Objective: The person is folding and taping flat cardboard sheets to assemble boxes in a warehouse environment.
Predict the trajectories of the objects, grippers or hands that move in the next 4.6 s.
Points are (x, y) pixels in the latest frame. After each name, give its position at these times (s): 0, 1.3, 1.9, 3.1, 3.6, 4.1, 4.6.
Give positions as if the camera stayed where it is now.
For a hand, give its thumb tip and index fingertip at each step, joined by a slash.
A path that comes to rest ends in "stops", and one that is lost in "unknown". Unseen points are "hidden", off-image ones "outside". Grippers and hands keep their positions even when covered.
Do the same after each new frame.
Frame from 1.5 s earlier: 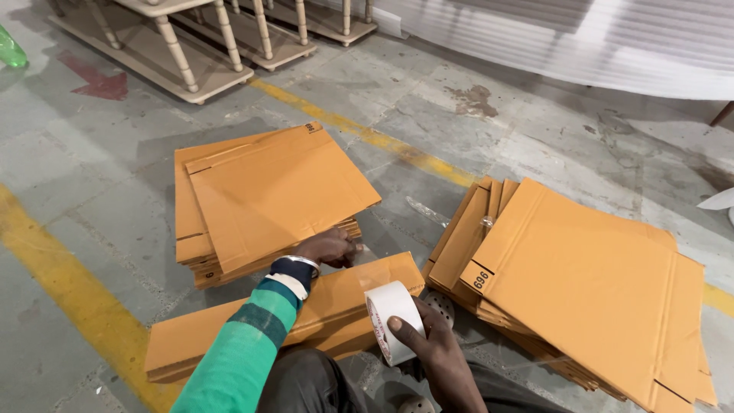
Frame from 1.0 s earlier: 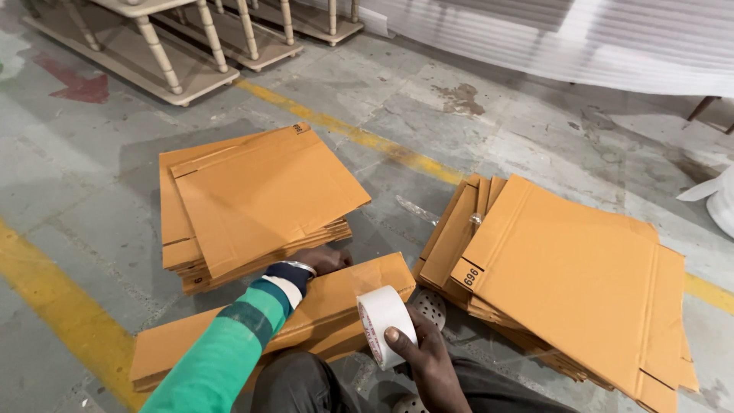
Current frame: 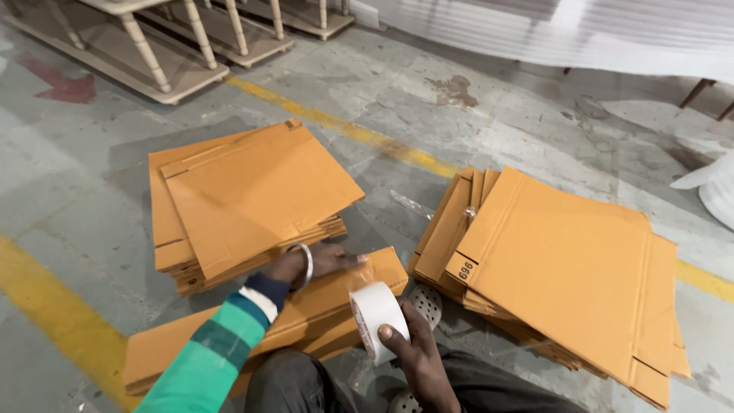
roll of clear packing tape: (378, 321) (374, 353) (370, 351) hidden (374, 226) (380, 225) (432, 273)
taped orange cardboard box: (281, 321) (264, 322) (263, 326) (260, 315) (253, 322) (252, 319) (261, 317)
left hand: (366, 261)/(357, 263) (350, 321)/(329, 255) (366, 329)/(374, 311) (377, 311)/(376, 312) (378, 314)/(374, 317) (374, 343)/(380, 334) (377, 271)/(350, 262)
right hand: (382, 325)/(375, 308) (372, 338)/(367, 341) (369, 333)/(365, 322) (375, 340)/(373, 335) (350, 240)/(345, 239) (349, 243)/(349, 244) (430, 279)/(429, 271)

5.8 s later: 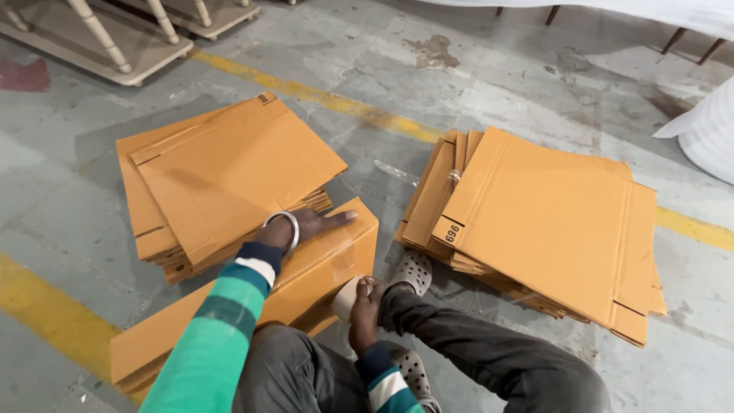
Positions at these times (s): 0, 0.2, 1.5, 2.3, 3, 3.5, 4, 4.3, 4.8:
roll of clear packing tape: (351, 298) (378, 304) (276, 235) (281, 252) (279, 250) (278, 247) (277, 256) (313, 319) (315, 329)
taped orange cardboard box: (270, 298) (265, 296) (316, 256) (342, 242) (349, 235) (352, 235) (345, 239) (336, 242) (338, 243)
left hand: (352, 221)/(320, 218) (294, 274)/(278, 229) (257, 204)/(259, 204) (258, 240)/(264, 244) (262, 262)/(267, 253) (248, 278)/(257, 274) (290, 307)/(245, 247) (270, 303)/(247, 249) (299, 305)/(262, 241)
right hand: (366, 282)/(366, 280) (392, 286)/(392, 284) (264, 223)/(260, 188) (281, 250)/(280, 206) (294, 241)/(287, 221) (296, 239)/(288, 221) (276, 240)/(278, 231) (315, 308)/(309, 310) (309, 305)/(303, 308)

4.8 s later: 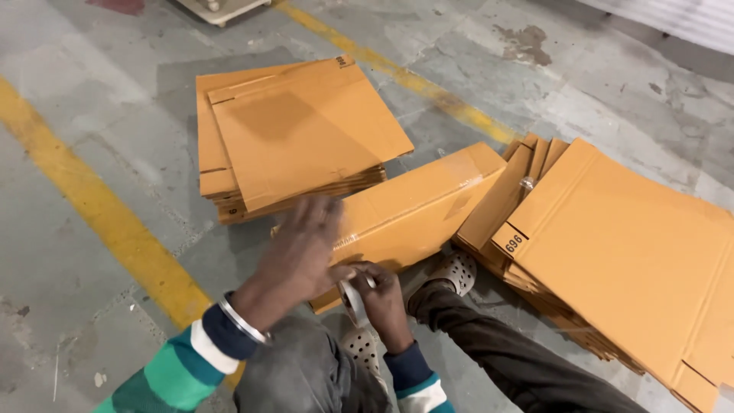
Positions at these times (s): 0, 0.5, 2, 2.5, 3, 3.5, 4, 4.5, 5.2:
roll of clear packing tape: (354, 299) hidden (361, 292) (360, 148) (361, 149) (377, 157) (334, 244) (337, 238) (428, 238)
taped orange cardboard box: (401, 218) (384, 208) (371, 203) (376, 199) (376, 197) (370, 222) (383, 201) (379, 194) (364, 207)
left hand: (348, 273)/(324, 200) (361, 267)/(359, 267) (363, 241)/(362, 241) (369, 257)/(369, 253) (360, 265)/(364, 261) (325, 197)/(318, 173) (333, 197)/(315, 200) (340, 197)/(330, 211) (327, 253)/(318, 180)
right hand: (352, 274)/(345, 276) (351, 279)/(361, 256) (357, 290)/(356, 286) (335, 161)/(330, 157) (333, 172)/(332, 172) (351, 183)/(346, 174) (339, 239)/(352, 231) (342, 228)/(353, 220) (441, 222)/(453, 215)

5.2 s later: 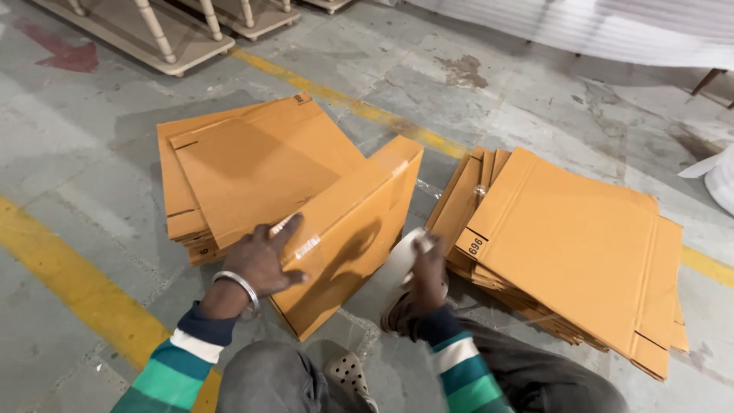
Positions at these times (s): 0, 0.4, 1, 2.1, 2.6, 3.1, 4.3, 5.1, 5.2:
roll of clear packing tape: (406, 257) (659, 198) (542, 306) hidden hidden hidden hidden hidden hidden
taped orange cardboard box: (344, 233) (345, 192) (380, 143) (396, 116) stops
orange cardboard box blank marked 696: (565, 250) (565, 250) (565, 250) (558, 204) (536, 85) (293, 236) (370, 253) (348, 275) (346, 279)
left hand: (314, 280)/(299, 213) (309, 238)/(274, 184) (348, 161)/(331, 165) (452, 195)/(453, 197) (361, 53)/(362, 62) (121, 227)/(133, 234) (343, 273)/(347, 242) (391, 273)/(369, 272) (391, 276)/(373, 279)
right hand: (416, 240)/(427, 233) (670, 184)/(678, 162) (549, 302)/(550, 294) unknown

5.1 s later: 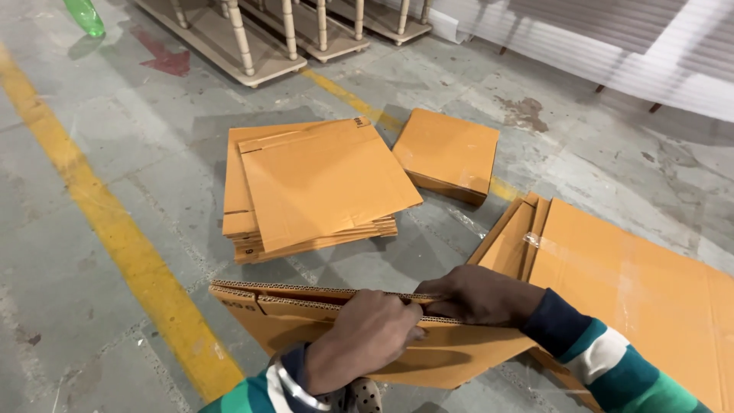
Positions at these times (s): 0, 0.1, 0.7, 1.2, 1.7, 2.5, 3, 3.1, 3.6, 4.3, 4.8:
orange cardboard box blank marked 696: (378, 338) (376, 342) (401, 329) (395, 323) (386, 323) (395, 326) (385, 326) (384, 327) (378, 322) (380, 326) (386, 322)
left hand: (424, 338)/(400, 331) (424, 342)/(403, 339) (406, 336)/(394, 280) (410, 319)/(389, 251) (396, 328)/(386, 259) (278, 272)/(274, 265) (284, 288)/(279, 293) (283, 287)/(277, 294) (280, 286)/(278, 298) (276, 281)/(274, 297) (268, 270)/(277, 287)
right hand: (430, 313)/(418, 304) (430, 312)/(424, 305) (468, 297)/(458, 280) (519, 304)/(497, 276) (487, 357)/(481, 312) (475, 314)/(471, 300) (491, 308)/(486, 287) (506, 307)/(500, 291) (527, 297)/(521, 300) (551, 361)/(525, 289) (516, 318)/(505, 283)

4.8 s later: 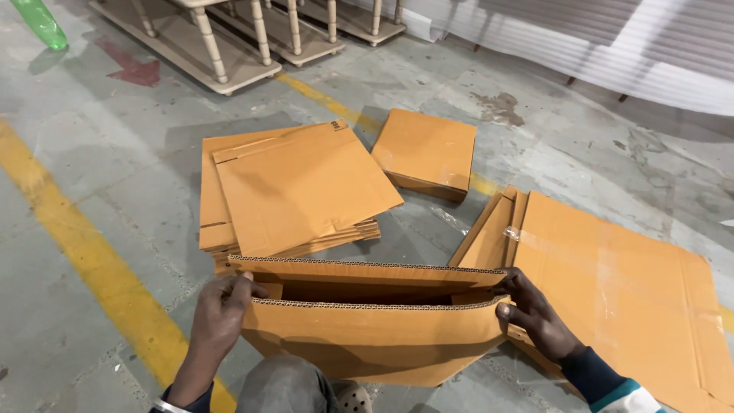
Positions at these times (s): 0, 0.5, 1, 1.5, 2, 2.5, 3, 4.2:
left hand: (250, 279)/(261, 294) (250, 276)/(253, 302) (269, 299)/(222, 270) (270, 309)/(229, 268) (385, 281)/(362, 280) (406, 303)/(380, 274) (400, 294)/(379, 286) (330, 347)/(323, 299)
right hand: (499, 307)/(488, 274) (486, 303)/(484, 279) (473, 296)/(471, 285) (484, 296)/(501, 296) (487, 294)/(497, 288) (483, 291)/(492, 280) (472, 295)/(466, 281) (426, 317)/(410, 238)

